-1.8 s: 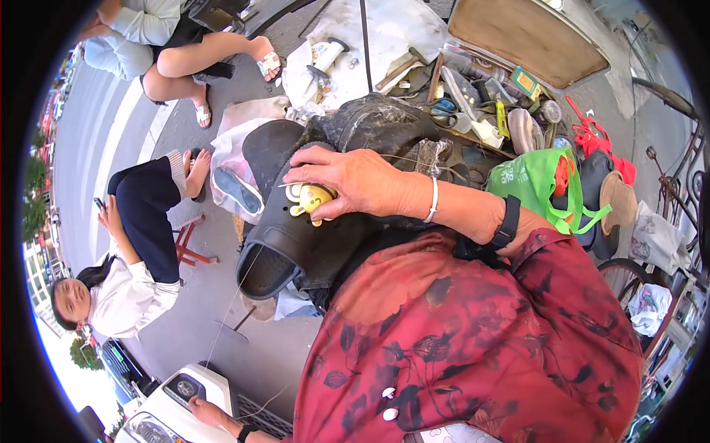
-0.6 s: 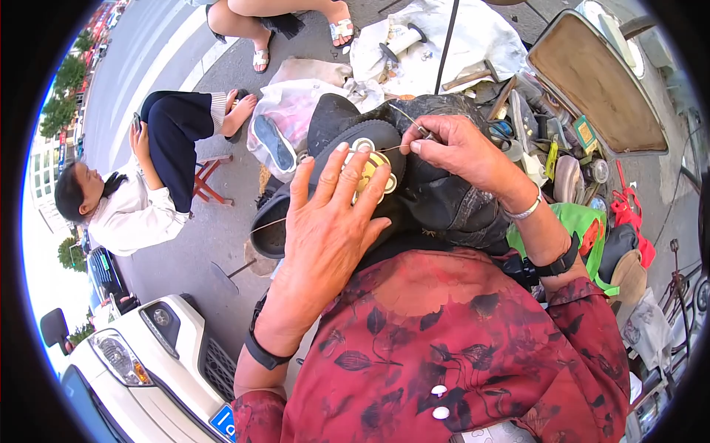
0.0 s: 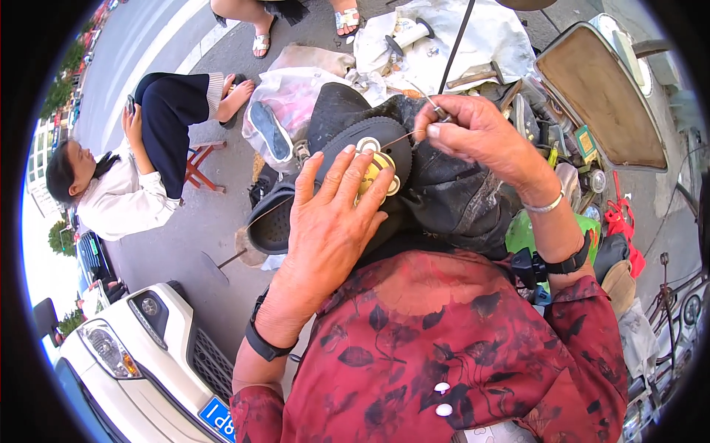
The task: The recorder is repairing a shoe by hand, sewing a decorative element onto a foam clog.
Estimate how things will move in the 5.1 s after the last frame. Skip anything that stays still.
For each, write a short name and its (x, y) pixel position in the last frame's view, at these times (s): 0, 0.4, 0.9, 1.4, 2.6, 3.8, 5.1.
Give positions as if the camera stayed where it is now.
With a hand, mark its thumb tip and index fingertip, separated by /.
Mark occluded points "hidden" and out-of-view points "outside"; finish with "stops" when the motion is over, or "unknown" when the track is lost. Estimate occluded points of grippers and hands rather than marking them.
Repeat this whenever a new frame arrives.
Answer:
black foam clog with bee charm: (333, 172) (332, 190) (328, 186) (329, 185) (337, 192) stops
metal sewing awl: (438, 111) (506, 93) (414, 168) (410, 168) (433, 159) (411, 159) (401, 156)
brown sewing thread: (399, 138) (438, 156) (399, 160) (273, 222) (288, 239) (288, 239) hidden
left hand: (376, 215)/(391, 169) (312, 239)/(305, 212) (355, 209)/(353, 174) (367, 203)/(359, 178) (388, 186)/(372, 164) (392, 185)/(374, 162) (394, 178)/(375, 162)
right hand: (441, 131)/(431, 134) (510, 108)/(493, 86) (404, 183)/(390, 148) (399, 182)/(388, 148) (445, 168)/(422, 149) (433, 159)/(405, 151) (411, 160)/(392, 158)

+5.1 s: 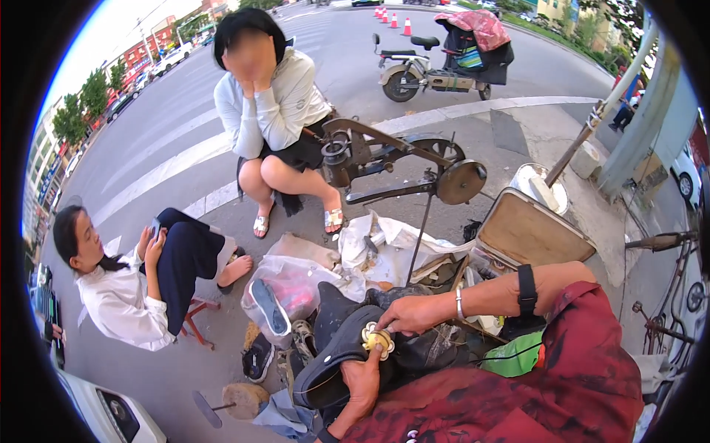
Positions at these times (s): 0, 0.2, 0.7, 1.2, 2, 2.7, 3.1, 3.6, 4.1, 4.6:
left hand: (384, 346)/(367, 337) (376, 348)/(370, 340) (389, 349)/(371, 342) (389, 350)/(371, 340) (342, 369)/(336, 354) (329, 388)/(332, 388) (318, 365)/(322, 362) (364, 358)/(366, 356) (356, 364)/(364, 351) (367, 346)/(368, 331)
right hand: (396, 330)/(381, 331) (389, 335)/(377, 337) (394, 331)/(386, 333) (406, 335)/(391, 325) (393, 330)/(386, 324) (396, 329)/(390, 322) stops

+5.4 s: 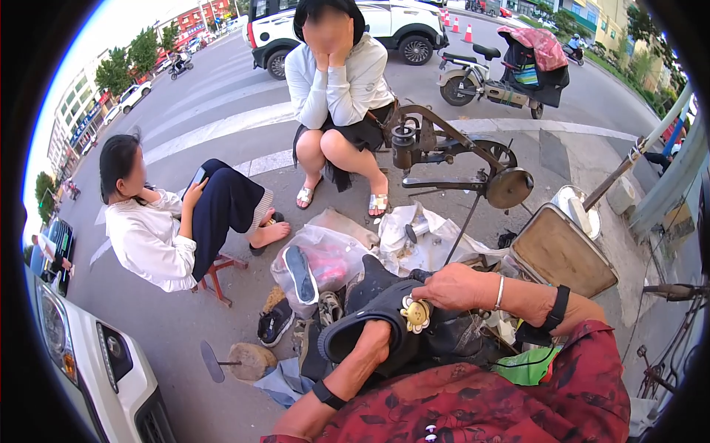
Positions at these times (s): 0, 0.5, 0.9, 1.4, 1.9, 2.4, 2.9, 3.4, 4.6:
black foam clog with bee charm: (379, 319) (379, 319) (379, 321) (379, 322) (378, 321) (369, 302) (379, 311) stops
left hand: (399, 301)/(408, 295) (402, 302)/(413, 296) (402, 311)/(405, 300) (404, 331)/(408, 308) (400, 336)/(414, 327) (425, 316)/(418, 300) (439, 313)/(416, 307) (440, 315)/(420, 308) (440, 315)/(422, 307)
right hand: (436, 300)/(427, 296) (438, 303)/(425, 295) (436, 307)/(423, 299) (440, 311)/(427, 302) (443, 312)/(430, 303) (439, 299)/(427, 290) (451, 310)/(439, 298) (454, 312)/(441, 300) (457, 311)/(436, 301)

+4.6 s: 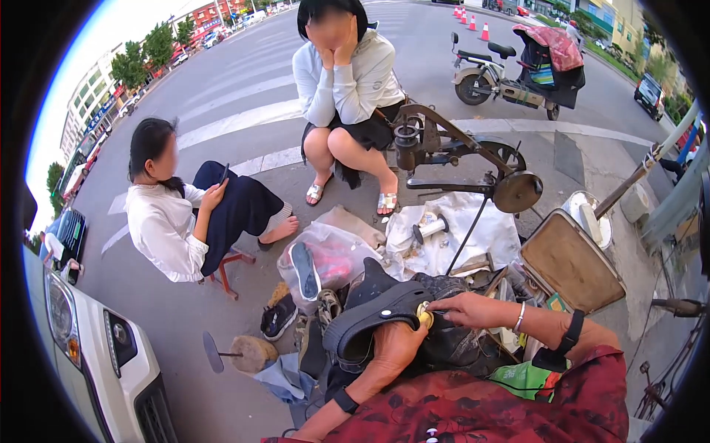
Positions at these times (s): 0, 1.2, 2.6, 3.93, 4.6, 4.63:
metal sewing awl: (439, 311) (440, 309) (442, 322) (424, 289) (475, 300) (475, 300)
brown sewing thread: hidden hidden hidden (419, 289) (439, 288) (435, 285)
left hand: (433, 321)/(417, 311) (413, 357)/(407, 339) (427, 340)/(429, 316) (410, 338)/(416, 300) (375, 288)/(370, 275) (361, 286)/(358, 275)
right hand: (452, 319)/(431, 307) (451, 317)/(431, 307) (462, 320)/(439, 309) (428, 292)/(418, 297) (459, 268)/(446, 268) (461, 269)/(448, 268)

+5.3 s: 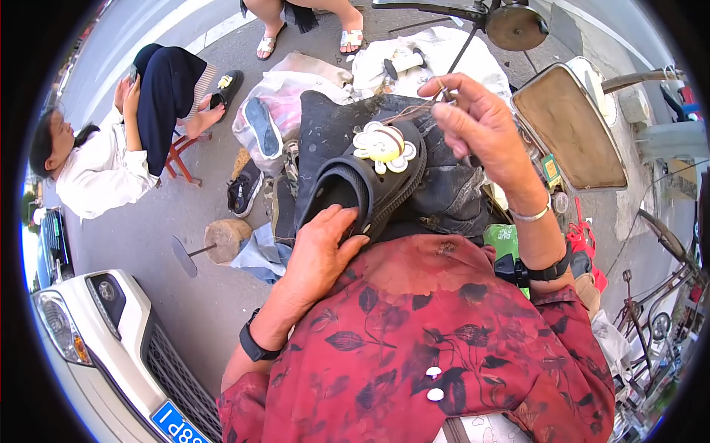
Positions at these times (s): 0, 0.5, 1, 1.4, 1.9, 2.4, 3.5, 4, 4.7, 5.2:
black foam clog with bee charm: (366, 179) (350, 196) (354, 197) (351, 203) (366, 192) (367, 181) (367, 198) (362, 199) (358, 185) (365, 185)
metal sewing awl: (453, 105) (384, 138) (374, 140) (377, 138) (396, 130) (380, 129) (420, 171) (429, 162) (540, 60) (401, 108)
brown sewing thread: (413, 111) (358, 114) (334, 211) (281, 224) (377, 227) (369, 230) (432, 126) (426, 126) (362, 102) (365, 107)
left hand: (368, 240)/(360, 222) (345, 239)/(345, 225) (313, 236)/(321, 235) (228, 272)/(233, 271) (348, 205)/(353, 157) (395, 214)/(398, 156) (393, 158)/(393, 151) (400, 144)/(398, 138) (325, 166)/(331, 157) (338, 231)/(351, 217)
right hand: (440, 109)/(426, 95) (382, 167)/(383, 133) (391, 183)/(387, 140) (391, 181)/(390, 136) (405, 153)/(401, 129) (398, 139)/(394, 135) (430, 186)/(413, 155) (445, 177)/(425, 150) (523, 49)/(511, 28) (392, 122)/(390, 124)

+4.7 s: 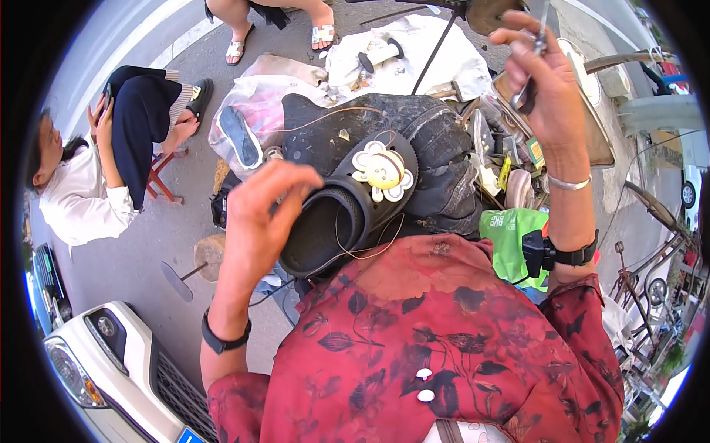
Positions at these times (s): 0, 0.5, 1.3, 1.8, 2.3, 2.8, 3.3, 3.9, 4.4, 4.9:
black foam clog with bee charm: (349, 202) (356, 197) (324, 206) (324, 206) (324, 206) (324, 206) (345, 181) (327, 175) (326, 180) (333, 181)
metal sewing awl: (536, 55) (385, 111) (386, 109) (382, 119) (371, 125) (416, 167) (494, 161) (417, 167) (502, 160) (440, 151)
brown sewing thread: (344, 111) (346, 112) (320, 227) (306, 250) (306, 253) (301, 249) (434, 135) (389, 133) (432, 135) (300, 239)
left hand: (312, 185)/(317, 175) (332, 248)/(344, 232) (278, 227)/(300, 224) (240, 273)/(259, 274) (240, 282)/(257, 280) (200, 290)/(193, 270) (371, 191)/(371, 180) (345, 199)/(341, 173) (376, 193)/(368, 186) (377, 185)/(367, 172)
right hand: (519, 44)/(504, 21) (377, 127)/(374, 128) (374, 115)/(388, 134) (366, 128)/(392, 137) (356, 136)/(381, 138) (384, 174)/(398, 164) (480, 145)/(478, 146) (396, 179)/(403, 179) (493, 139)/(484, 131) (453, 160)/(429, 139)

